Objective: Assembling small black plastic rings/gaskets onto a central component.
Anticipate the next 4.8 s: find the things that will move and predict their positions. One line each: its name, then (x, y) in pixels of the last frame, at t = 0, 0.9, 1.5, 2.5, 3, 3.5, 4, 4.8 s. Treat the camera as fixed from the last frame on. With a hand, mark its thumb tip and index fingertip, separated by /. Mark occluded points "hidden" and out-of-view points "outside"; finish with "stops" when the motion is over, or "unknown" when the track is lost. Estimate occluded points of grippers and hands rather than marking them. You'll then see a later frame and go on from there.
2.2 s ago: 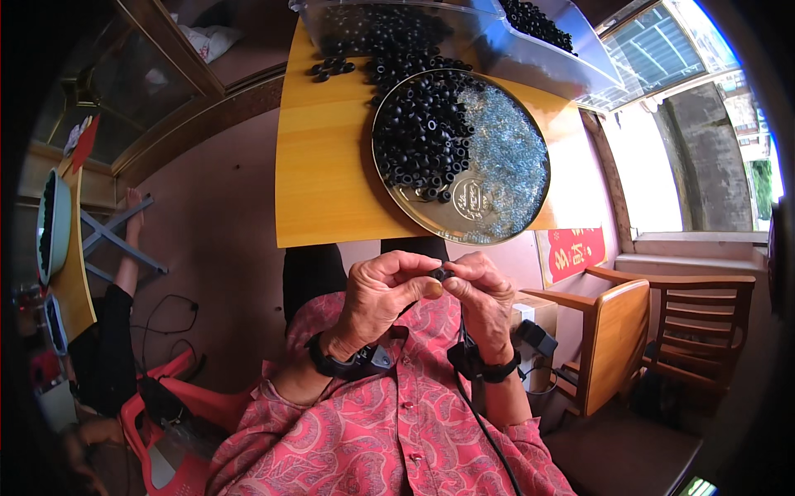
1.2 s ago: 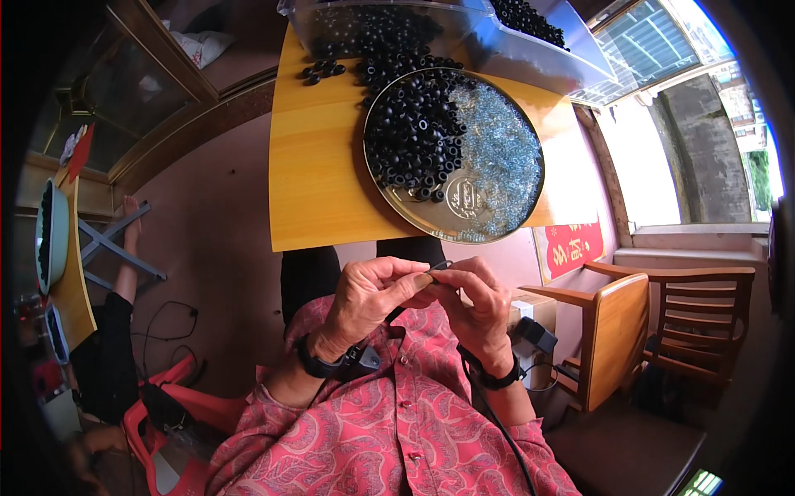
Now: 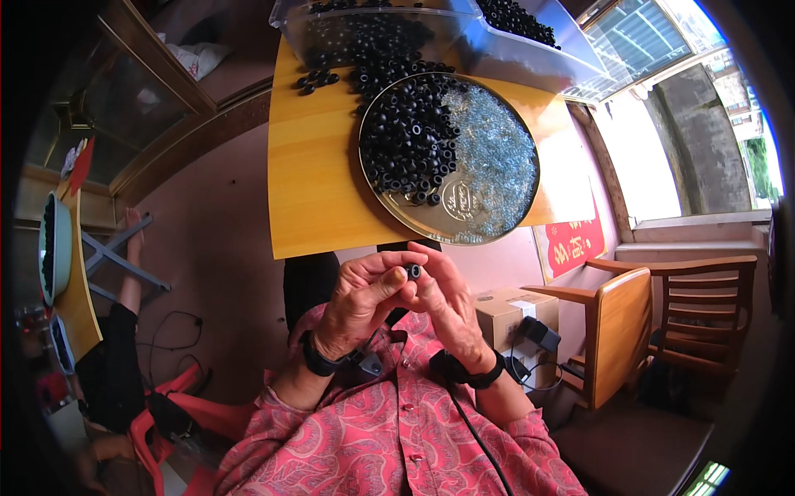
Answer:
small black plastic ring: (420, 198) (420, 198) (420, 198) (420, 198) (414, 211) (408, 223) (416, 243) (423, 243)
left hand: (402, 273)/(421, 259) (397, 286)/(415, 265) (364, 174)/(382, 171) (389, 186)/(390, 180) (424, 211)/(422, 197) (409, 228)/(413, 219) (413, 247)/(418, 236) (408, 242)/(421, 231)
right hand: (418, 279)/(415, 247) (374, 305)/(394, 252) (418, 274)/(430, 237) (425, 269)/(425, 255) (420, 269)/(421, 255) (461, 243)/(465, 235) (472, 226)/(477, 228) (470, 241)/(464, 227)

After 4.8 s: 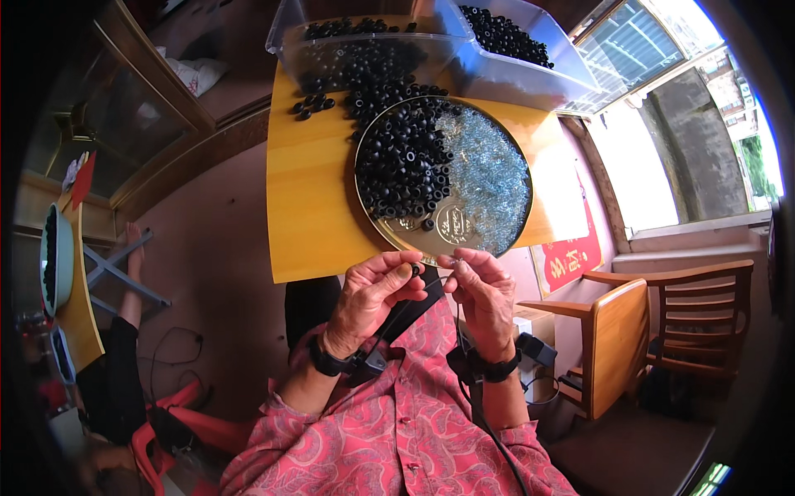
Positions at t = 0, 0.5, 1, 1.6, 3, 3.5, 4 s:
small black plastic ring: (417, 269) (416, 274) (415, 276) (410, 287) (386, 277) stops
tiny clear bluish gasket: (453, 263) (423, 267) (418, 275) (412, 285) hidden hidden hidden
left hand: (403, 267)/(416, 255) (403, 269)/(417, 261) (407, 272)/(418, 263) (400, 280)/(415, 275) (377, 271)/(392, 264) stops
right hand: (464, 264)/(457, 251) (431, 285)/(435, 272) (426, 287)/(429, 275) (420, 290)/(426, 283) (426, 235)/(424, 231) (413, 222)/(420, 220) (420, 234)/(420, 226)

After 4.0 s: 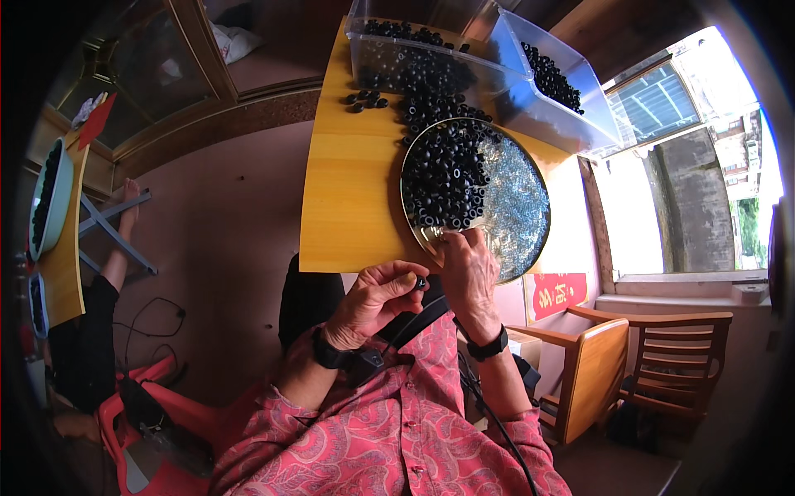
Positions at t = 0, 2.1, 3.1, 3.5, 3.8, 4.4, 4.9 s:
small black plastic ring: (421, 283) (439, 282) (442, 293) (437, 301) stops
left hand: (410, 276)/(423, 272) (427, 278)/(443, 269) (430, 292)/(438, 283) (428, 296)/(436, 292) (432, 301)/(438, 297) (437, 307)/(442, 303) (425, 295)/(439, 293)
right hand: (447, 247)/(448, 239) (450, 289)/(450, 277) (444, 303)/(452, 290) (441, 310)/(445, 297) (440, 316)/(444, 306) (440, 323)/(443, 303) (442, 304)/(440, 279)

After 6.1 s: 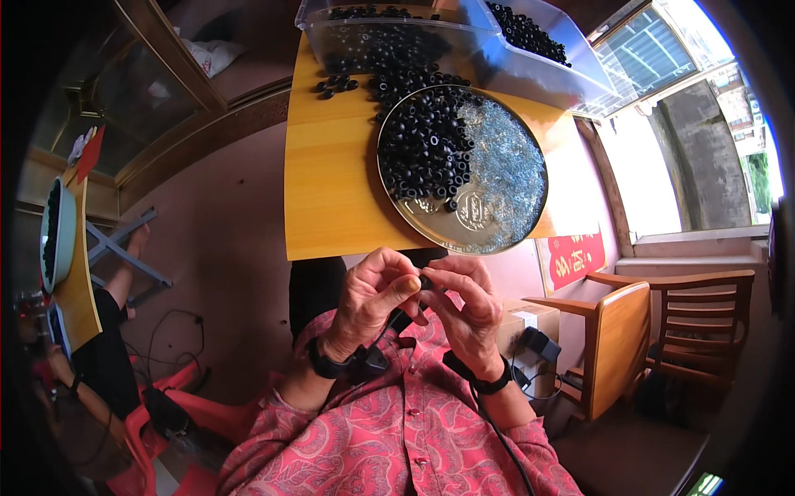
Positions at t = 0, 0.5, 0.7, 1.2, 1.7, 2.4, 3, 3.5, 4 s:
small black plastic ring: (424, 283) (427, 282) (427, 285) (429, 276) (437, 282) (445, 280) (443, 284) stops
left hand: (414, 282)/(414, 272) (420, 282)/(416, 277) (421, 285)/(417, 279) (421, 275)/(420, 272) (429, 281)/(429, 276) (437, 278)/(437, 275) (430, 284)/(434, 283) (428, 286)/(430, 282) (431, 286)/(433, 275)
right hand: (422, 294)/(430, 271) (424, 295)/(433, 272) (422, 299)/(431, 274) (428, 292)/(440, 270) (434, 299)/(448, 277) (440, 294)/(455, 273) (444, 298)/(452, 277) (441, 301)/(448, 281) (438, 303)/(447, 282)

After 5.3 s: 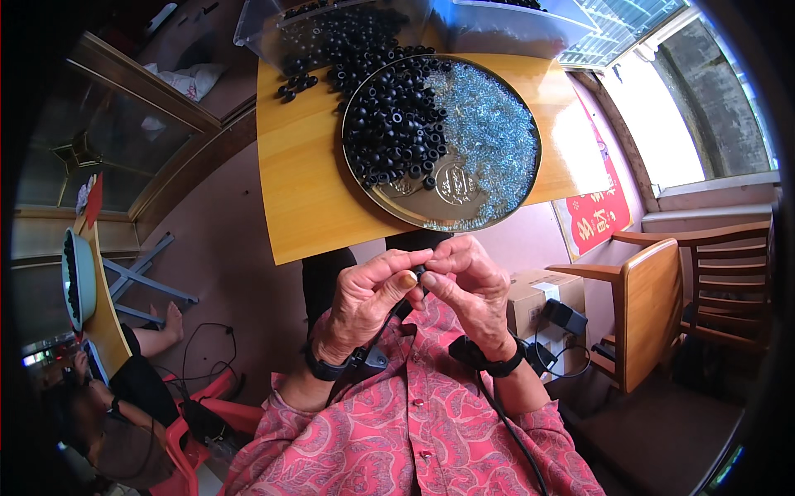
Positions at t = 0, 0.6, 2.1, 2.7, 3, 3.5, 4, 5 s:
left hand: (411, 278)/(425, 252) (416, 273)/(431, 253) (393, 260)/(417, 254) (408, 266)/(423, 259) (409, 265)/(425, 259) (413, 271)/(425, 263) (422, 297)/(424, 265) (423, 294)/(423, 277)
right hand: (426, 282)/(433, 267) (432, 281)/(432, 262) (420, 280)/(429, 244) (420, 279)/(419, 260) (418, 284)/(420, 258) (423, 286)/(429, 269) (431, 290)/(437, 277) (438, 291)/(437, 277)

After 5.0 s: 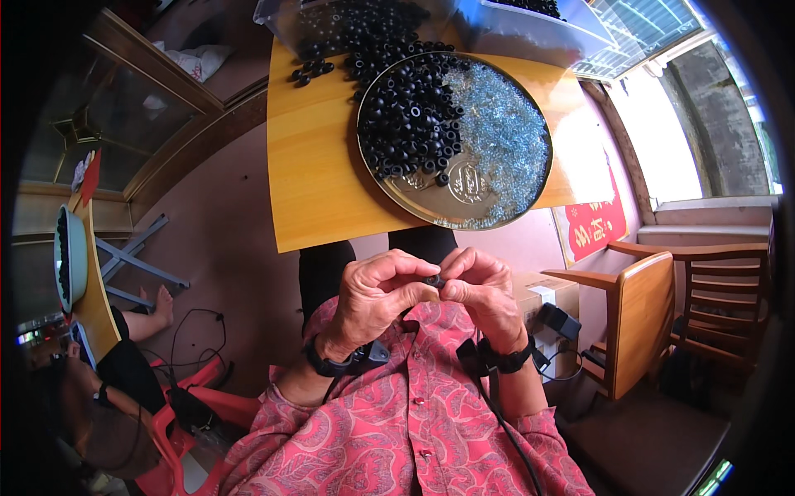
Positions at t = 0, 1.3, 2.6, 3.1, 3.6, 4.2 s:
left hand: (431, 291)/(433, 274) (424, 279)/(425, 252) (429, 279)/(431, 259) (420, 276)/(421, 255) (429, 289)/(429, 268) (430, 288)/(429, 270)
right hand: (446, 289)/(446, 274) (431, 294)/(437, 263) (439, 281)/(446, 271) (441, 274)/(440, 271) (435, 280)/(439, 281) (448, 267)/(440, 296)

